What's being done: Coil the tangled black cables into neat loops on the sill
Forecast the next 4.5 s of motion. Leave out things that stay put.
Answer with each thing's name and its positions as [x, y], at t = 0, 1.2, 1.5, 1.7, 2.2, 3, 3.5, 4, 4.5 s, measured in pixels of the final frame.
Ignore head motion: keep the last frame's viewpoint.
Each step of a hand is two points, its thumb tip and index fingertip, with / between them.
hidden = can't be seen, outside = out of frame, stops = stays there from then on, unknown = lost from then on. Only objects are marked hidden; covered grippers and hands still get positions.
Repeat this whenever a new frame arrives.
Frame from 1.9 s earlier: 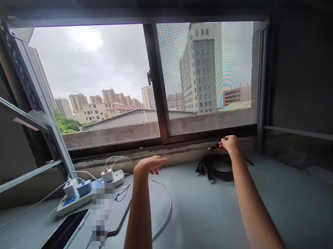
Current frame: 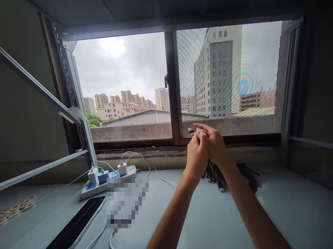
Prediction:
black HDMI cable: [208, 158] [207, 162] [203, 165] [194, 162] [180, 153] [198, 137] [195, 149] [199, 143] [179, 129]
left hand: [202, 130]/[211, 136] [204, 132]/[210, 139] [206, 131]/[210, 143] [195, 125]/[202, 143] [172, 125]/[176, 134] [158, 124]/[157, 135] [149, 126]/[143, 138] [193, 130]/[178, 125] [153, 126]/[133, 112]
right hand: [196, 130]/[192, 126] [196, 131]/[189, 131] [195, 132]/[190, 134] [193, 134]/[186, 129] [179, 149]/[182, 157] [241, 113]/[237, 110] [241, 112]/[229, 114] [209, 124]/[194, 131] [250, 105]/[225, 113]

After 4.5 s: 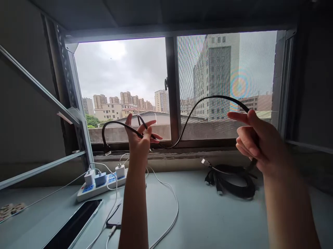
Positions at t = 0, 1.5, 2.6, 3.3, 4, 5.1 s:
black HDMI cable: [180, 131] [190, 145] [195, 158] [195, 149] [197, 146] [194, 142]
left hand: [153, 128]/[134, 114] [171, 121]/[186, 136] [192, 127]/[198, 144] [184, 123]/[193, 129] [187, 125]/[189, 132] [177, 122]/[188, 128]
right hand: [248, 109]/[224, 117] [210, 126]/[203, 122] [193, 159]/[194, 155] [204, 127]/[198, 131] [222, 118]/[219, 118] [196, 144]/[202, 115]

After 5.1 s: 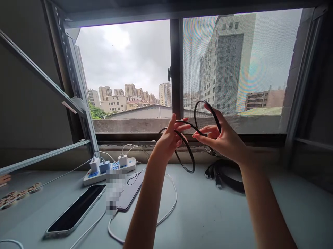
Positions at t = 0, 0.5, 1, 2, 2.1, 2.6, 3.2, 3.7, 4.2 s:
black HDMI cable: [194, 135] [193, 142] [191, 144] [204, 135] [203, 139] [210, 152] [229, 146] [222, 134] [219, 126]
left hand: [176, 114]/[189, 120] [174, 114]/[167, 139] [193, 121]/[192, 139] [187, 124]/[188, 136] [187, 125]/[182, 140] [200, 125]/[194, 142] [215, 144]/[216, 157] [225, 153]/[236, 179] [217, 140]/[221, 144]
right hand: [195, 137]/[203, 107] [200, 123]/[195, 123] [204, 127]/[197, 122] [212, 122]/[219, 99] [207, 127]/[216, 105] [203, 134]/[204, 123] [228, 115]/[228, 107] [230, 109]/[231, 103] [238, 104]/[242, 105]

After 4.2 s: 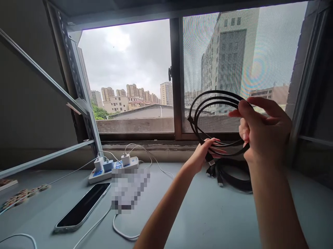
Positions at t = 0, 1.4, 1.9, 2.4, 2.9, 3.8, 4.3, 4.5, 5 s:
black HDMI cable: [219, 124] [201, 131] [197, 145] [195, 144] [195, 144] [185, 145] [184, 146] [183, 148] [187, 147]
left hand: [218, 139]/[222, 142] [187, 129]/[189, 127] [185, 122]/[190, 137] [183, 118]/[181, 122] [183, 117]/[181, 123] [184, 120]/[183, 126] [189, 127]/[184, 126] [188, 128]/[184, 125] [190, 127]/[188, 132]
right hand: [237, 102]/[241, 103] [211, 118]/[212, 106] [199, 124]/[197, 123] [199, 123]/[197, 121] [199, 122]/[197, 120] [191, 125]/[188, 121] [191, 126]/[188, 120] [190, 128]/[186, 118] [192, 126]/[190, 123]

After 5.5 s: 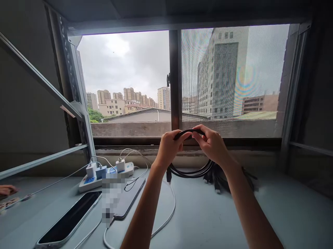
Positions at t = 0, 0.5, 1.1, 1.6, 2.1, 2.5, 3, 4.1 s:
black HDMI cable: [190, 153] [191, 155] [193, 157] [186, 162] [183, 175] stops
left hand: [191, 133]/[185, 145] [184, 127]/[183, 143] [187, 131]/[189, 138] [181, 155]/[176, 159] unknown
right hand: [192, 133]/[192, 132] [189, 138]/[188, 131] [189, 138]/[192, 133] [194, 154]/[194, 146] [191, 166]/[194, 163] [192, 163]/[194, 160] [208, 149]/[204, 146] [233, 188]/[234, 187]

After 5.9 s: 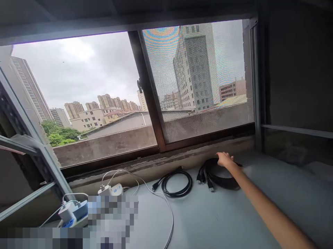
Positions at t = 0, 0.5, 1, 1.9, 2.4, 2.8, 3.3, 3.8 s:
black HDMI cable: [221, 171] [214, 166] [201, 157] [176, 160] [155, 160] [152, 156] [161, 165] [162, 172]

